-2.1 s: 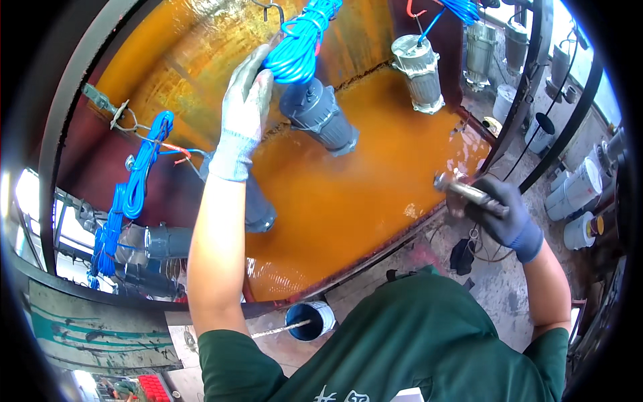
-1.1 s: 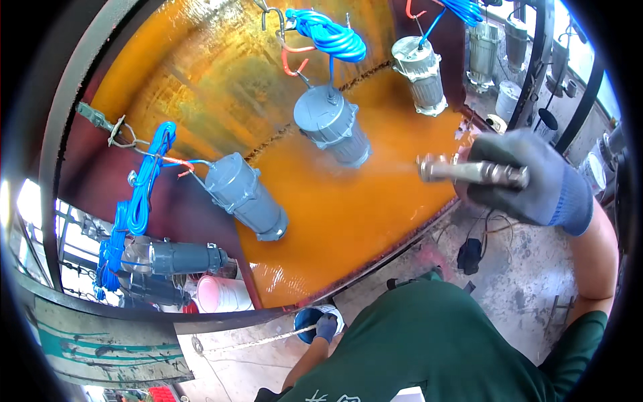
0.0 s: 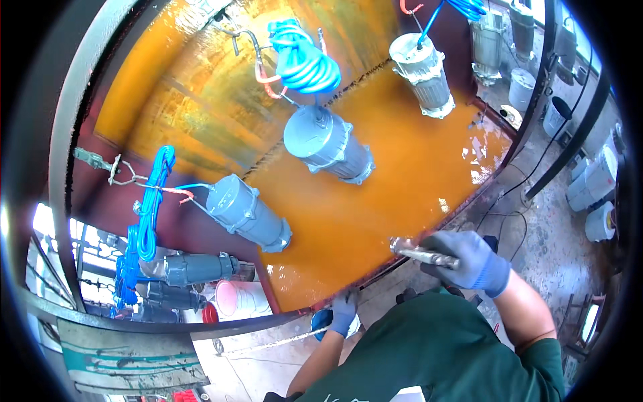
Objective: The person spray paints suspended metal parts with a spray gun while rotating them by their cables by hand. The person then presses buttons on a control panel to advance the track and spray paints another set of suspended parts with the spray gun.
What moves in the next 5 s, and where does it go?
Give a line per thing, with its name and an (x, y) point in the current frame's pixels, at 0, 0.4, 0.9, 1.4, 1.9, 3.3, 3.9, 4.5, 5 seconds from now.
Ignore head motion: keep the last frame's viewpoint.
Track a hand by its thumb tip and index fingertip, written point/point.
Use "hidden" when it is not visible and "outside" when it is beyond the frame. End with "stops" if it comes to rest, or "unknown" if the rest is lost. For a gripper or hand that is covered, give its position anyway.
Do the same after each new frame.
metal spray gun: (422, 254) (451, 231) (479, 165) (417, 45) (453, 116) (462, 213) (455, 205) (469, 172) (501, 127)
gray pump with blue cable: (325, 144) (355, 126) (335, 126) (327, 133) (332, 132) (363, 130) (339, 134) (328, 143) (310, 154)
left hand: (353, 295)/(353, 291) (323, 143)/(295, 95) (258, 129)/(242, 104) (214, 134)/(205, 122) (212, 133)/(205, 122) (232, 110)/(228, 92) (188, 145)/(189, 142) (183, 147)/(178, 144) (298, 273)/(300, 271)
right hand: (429, 263)/(431, 247) (451, 242)/(454, 232) (487, 177)/(483, 173) (431, 56)/(436, 46) (469, 129)/(459, 113) (465, 222)/(465, 215) (462, 210)/(461, 205) (470, 182)/(469, 180) (511, 141)/(507, 130)

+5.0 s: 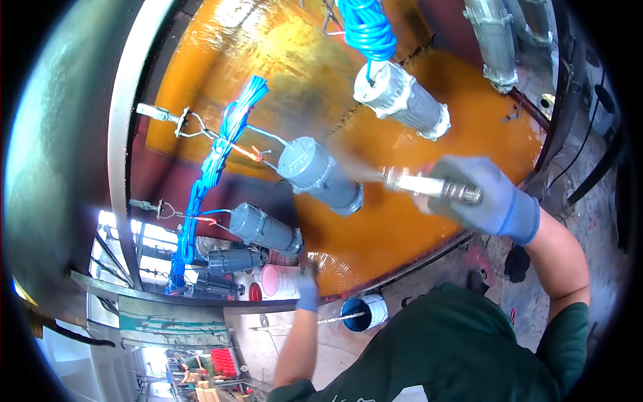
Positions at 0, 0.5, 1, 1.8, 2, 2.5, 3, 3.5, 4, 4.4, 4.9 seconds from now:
metal spray gun: (427, 187) (484, 234) (514, 294) (500, 310) (496, 305) hidden hidden hidden (489, 306) (505, 304) (522, 281)
left hand: (311, 265)/(315, 263) (379, 337)/(380, 337) (373, 324)/(376, 325) (361, 302)/(362, 299) (336, 297)/(337, 294) (251, 344)/(246, 347) (221, 332)/(210, 337) (210, 329)/(204, 332) (204, 337)/(198, 338) (307, 331)/(308, 328) (372, 268)/(373, 262)
right hand: (435, 205)/(437, 189) (485, 243)/(489, 236) (508, 299)/(513, 303) (493, 323)/(500, 317) (488, 321)/(500, 310) (468, 278)/(483, 260) (451, 272)/(464, 256) (471, 280)/(485, 268) (482, 313)/(491, 315) (500, 306)/(505, 303) (519, 286)/(520, 283)

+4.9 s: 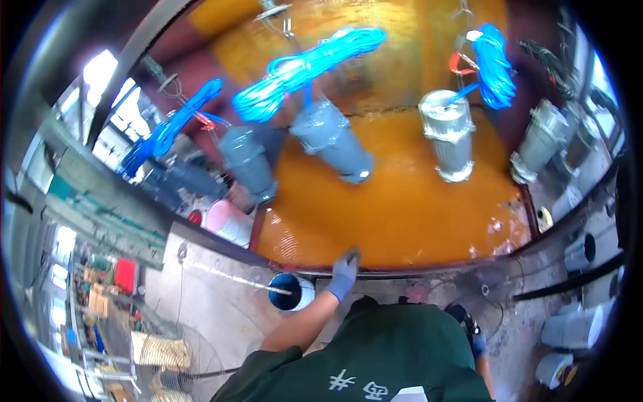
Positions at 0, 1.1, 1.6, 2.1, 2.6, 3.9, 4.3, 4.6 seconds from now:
metal spray gun: (470, 326) (484, 243) (499, 237) (495, 245) (489, 246) (519, 226) (505, 240) (492, 253)
silver pump with blue cable: (448, 134) (458, 132) (466, 131) (487, 145) (465, 140) (485, 149) stops
left hand: (355, 256)/(357, 250) (458, 100)/(467, 86) (398, 56)/(393, 34) (414, 44)/(410, 25) (360, 36)/(349, 21) (323, 269)/(322, 268) (330, 269)/(327, 253) (335, 241)/(330, 221)
right hand: (467, 329)/(467, 327) (482, 251)/(487, 250) (494, 245)/(496, 246) (490, 253)/(492, 254) (485, 254)/(487, 255) (516, 230)/(515, 234) (496, 250)/(496, 251) (492, 260)/(491, 260)

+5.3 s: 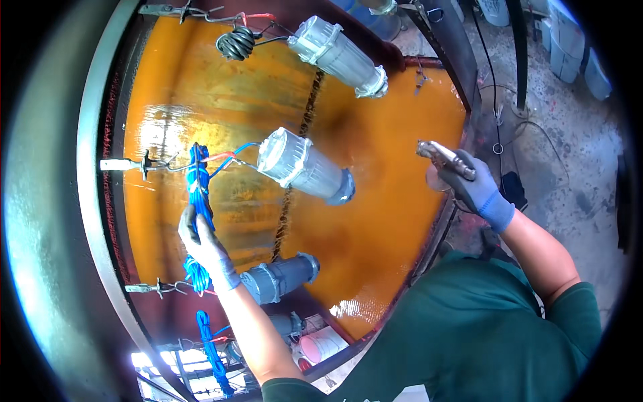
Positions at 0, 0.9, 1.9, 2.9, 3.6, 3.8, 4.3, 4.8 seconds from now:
metal spray gun: (444, 161) (412, 194) (431, 188) (425, 193) (444, 190) (433, 218) (424, 213) (437, 187)
left hand: (199, 217)/(191, 208) (220, 209)/(204, 195) (217, 211)/(200, 196) (205, 227)/(186, 210) (196, 200)/(193, 186) (197, 199)/(194, 183) (196, 200)/(195, 184) (196, 196)/(192, 173)
right hand: (440, 174)/(442, 168) (414, 209)/(418, 199) (427, 204)/(430, 200) (423, 207)/(425, 203) (444, 203)/(449, 199) (438, 233)/(441, 220) (427, 227)/(432, 220) (436, 198)/(440, 198)

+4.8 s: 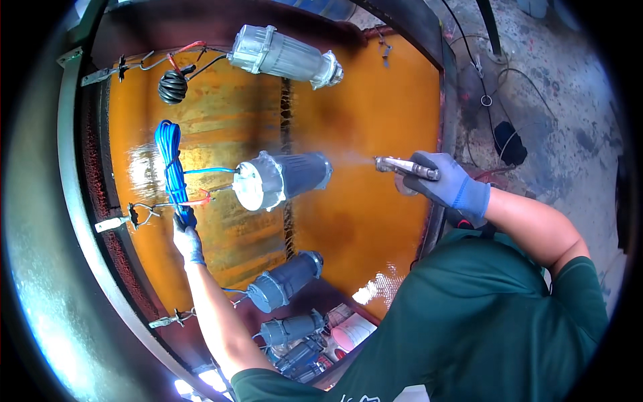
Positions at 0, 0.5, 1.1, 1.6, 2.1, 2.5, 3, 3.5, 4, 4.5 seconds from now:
metal spray gun: (406, 169) (406, 199) (381, 194) (392, 216) (392, 188) (393, 178) (393, 169) (356, 218) (347, 202) (358, 213)
silver pump with blue cable: (281, 178) (281, 191) (275, 196) (279, 192) (272, 198) (273, 198) (276, 188) (275, 180) stops
left hand: (188, 228)/(180, 208) (183, 226)/(170, 223) (172, 174)/(164, 164) (174, 185)/(169, 174) (184, 205)/(175, 193) (187, 220)/(175, 205) (193, 263)/(184, 242) (199, 254)/(190, 247) (197, 251)/(188, 243) (199, 256)/(189, 247)
right hand: (407, 181)/(412, 179) (415, 205)/(420, 200) (388, 207)/(391, 196) (401, 225)/(405, 212) (395, 203)/(402, 195) (394, 191)/(400, 186) (397, 185)/(402, 177) (362, 223)/(366, 206) (352, 213)/(355, 198) (363, 214)/(367, 199)

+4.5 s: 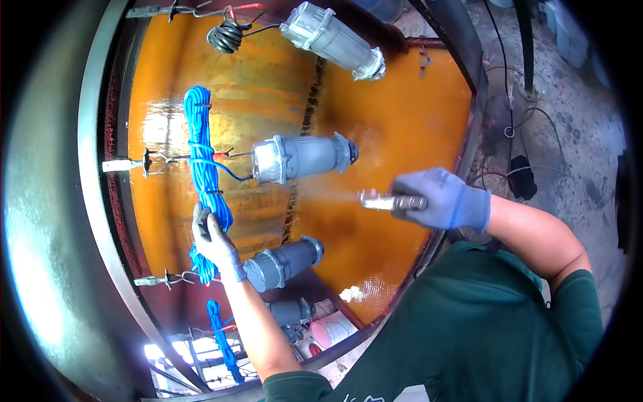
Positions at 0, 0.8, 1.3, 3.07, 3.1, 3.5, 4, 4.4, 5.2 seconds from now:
metal spray gun: (392, 202) (406, 198) (420, 188) (409, 177) (412, 168) (433, 169) (439, 180) (430, 185) (445, 163)
left hand: (209, 216)/(200, 205) (209, 218)/(202, 208) (207, 221)/(202, 211) (188, 168)/(177, 156) (188, 168)/(179, 155) (187, 180)/(181, 165) (184, 193)/(182, 180) (183, 196)/(184, 184) (178, 206)/(185, 196)
right hand: (397, 204)/(403, 190) (413, 210)/(419, 197) (421, 199)/(428, 189) (412, 190)/(413, 181) (413, 188)/(415, 179) (435, 182)/(438, 178) (441, 195)/(447, 186) (434, 199)/(439, 184) (444, 178)/(451, 170)

